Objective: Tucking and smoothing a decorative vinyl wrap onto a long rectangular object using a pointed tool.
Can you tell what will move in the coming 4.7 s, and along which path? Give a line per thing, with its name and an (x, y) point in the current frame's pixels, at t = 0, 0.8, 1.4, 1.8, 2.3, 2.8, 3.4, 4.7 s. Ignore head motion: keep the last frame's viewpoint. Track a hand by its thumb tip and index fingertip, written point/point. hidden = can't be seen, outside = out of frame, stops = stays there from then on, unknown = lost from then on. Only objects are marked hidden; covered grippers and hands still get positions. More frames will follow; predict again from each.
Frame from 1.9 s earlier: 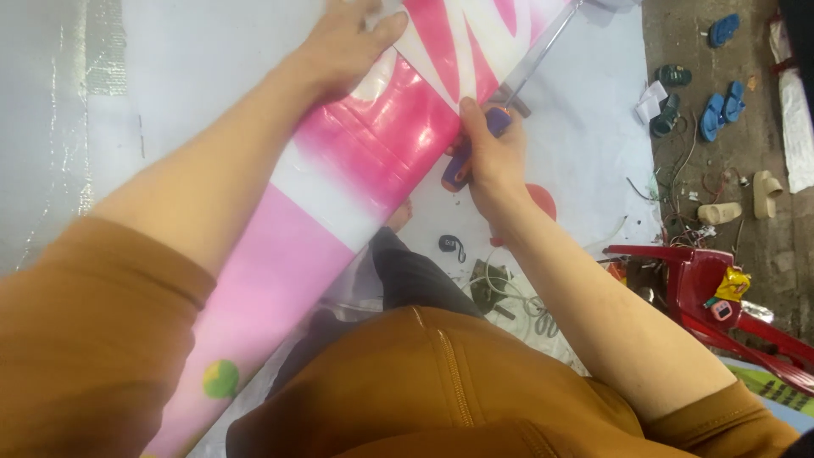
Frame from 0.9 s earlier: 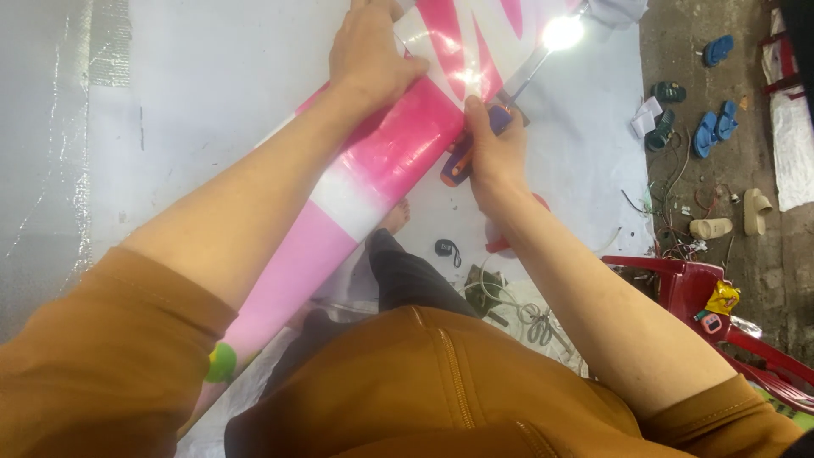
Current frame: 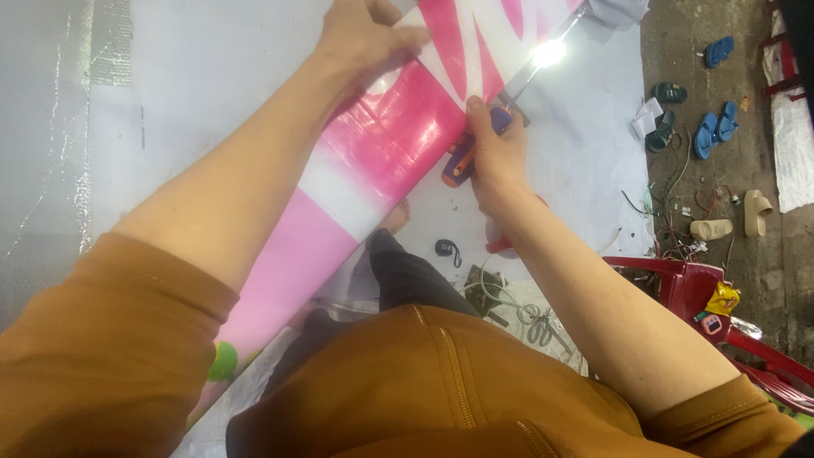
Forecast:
screwdriver with blue and orange handle: (501, 114) (501, 121) (502, 131) (497, 134) (490, 136) stops
long pink and red floral vinyl wrap: (328, 210) (329, 220) (330, 222) (327, 219) (316, 206) (327, 224) (338, 234) (327, 229)
left hand: (412, 32)/(399, 22) (413, 38)/(405, 33) (424, 34)/(410, 48) (425, 31)/(405, 53) outside/(404, 30) outside/(421, 34) outside/(418, 36) outside/(419, 47)
right hand: (478, 101)/(477, 107) (471, 98)/(462, 118) (472, 105)/(465, 122) (469, 106)/(461, 125) (466, 107)/(455, 123) (464, 103)/(449, 126) stops

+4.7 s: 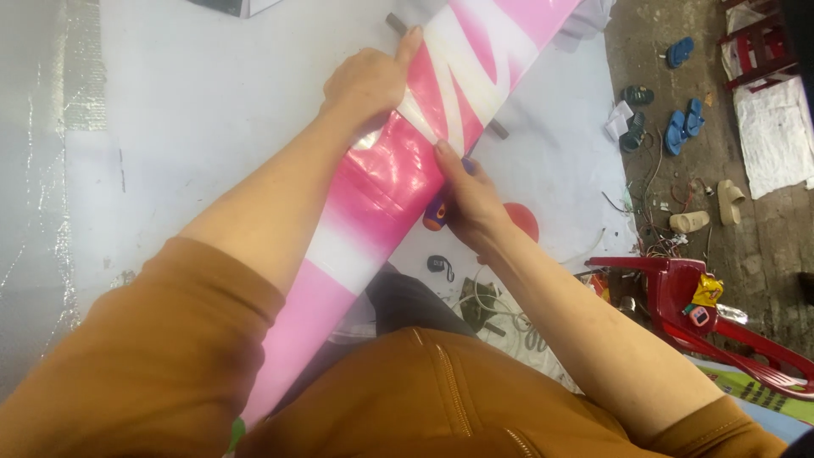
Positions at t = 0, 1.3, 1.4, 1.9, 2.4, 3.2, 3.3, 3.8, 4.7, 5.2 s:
long pink and red floral vinyl wrap: (324, 274) (330, 280) (330, 281) (327, 271) (328, 274) (332, 278) (332, 273) (330, 268) (314, 257) (318, 255)
left hand: (412, 31)/(392, 89) (426, 30)/(408, 71) (427, 30)/(409, 72) (417, 40)/(397, 79) (416, 43)/(396, 89) (418, 53)/(392, 94) (423, 48)/(390, 84) (449, 106)/(389, 66) (421, 65)/(404, 83) (414, 37)/(384, 88)
right hand: (443, 143)/(428, 160) (443, 144)/(428, 161) (443, 144)/(428, 162) (450, 145)/(432, 160) (452, 146)/(437, 154) (451, 143)/(435, 154) (452, 141)/(436, 153) (454, 139)/(441, 152) (451, 138)/(435, 146) (453, 135)/(439, 145)

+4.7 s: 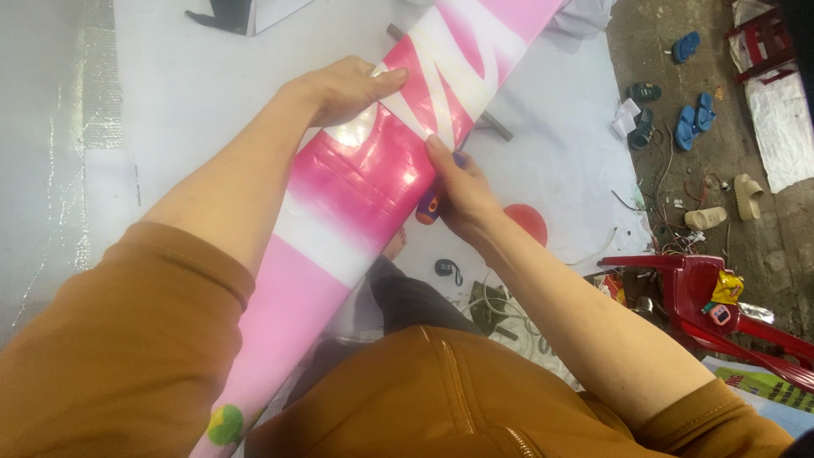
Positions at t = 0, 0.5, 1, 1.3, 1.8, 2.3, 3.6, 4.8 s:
screwdriver with blue and orange handle: (459, 160) (460, 159) (459, 161) (460, 160) (462, 161) (464, 156) (447, 161) (355, 41)
long pink and red floral vinyl wrap: (309, 265) (314, 263) (312, 266) (323, 271) (327, 276) (328, 262) (260, 299) (273, 294)
left hand: (401, 75)/(389, 93) (394, 49)/(372, 99) (389, 48)/(373, 105) (416, 57)/(382, 77) (406, 50)/(384, 86) (421, 62)/(384, 64) (303, 147)/(285, 167) (299, 141)/(295, 188)
right hand: (433, 141)/(422, 151) (435, 139)/(427, 150) (434, 142)/(425, 151) (435, 143)/(421, 155) (437, 145)/(424, 152) (443, 140)/(430, 149) (449, 187)/(462, 109) (371, 74)/(357, 60)

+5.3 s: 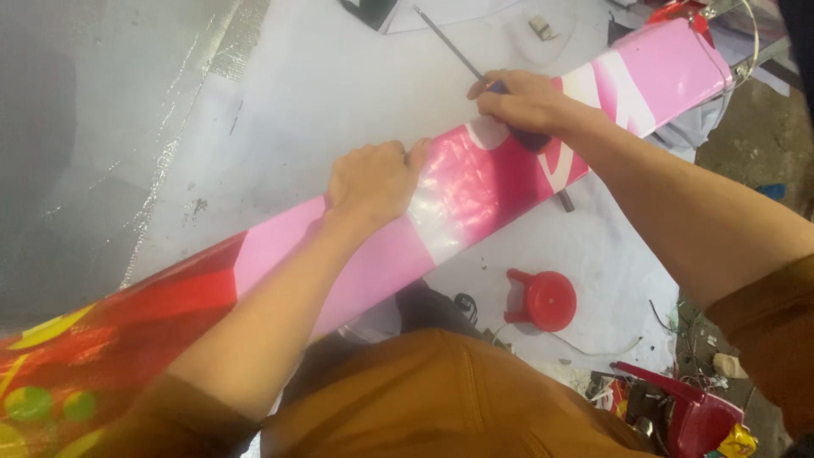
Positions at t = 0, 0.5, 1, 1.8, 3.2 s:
screwdriver with blue and orange handle: (487, 83) (575, 168) (498, 214) (462, 220) (278, 207)
long pink and red floral vinyl wrap: (337, 261) (356, 248) (344, 258) (326, 275) (316, 270)
left hand: (421, 142)/(394, 176) (416, 151)/(394, 126) (422, 164)/(382, 121) (350, 190)/(323, 157) outside
right hand: (491, 110)/(476, 100) (547, 193)/(537, 155) (479, 235)/(473, 202) (447, 242)/(428, 214) (270, 241)/(269, 210)

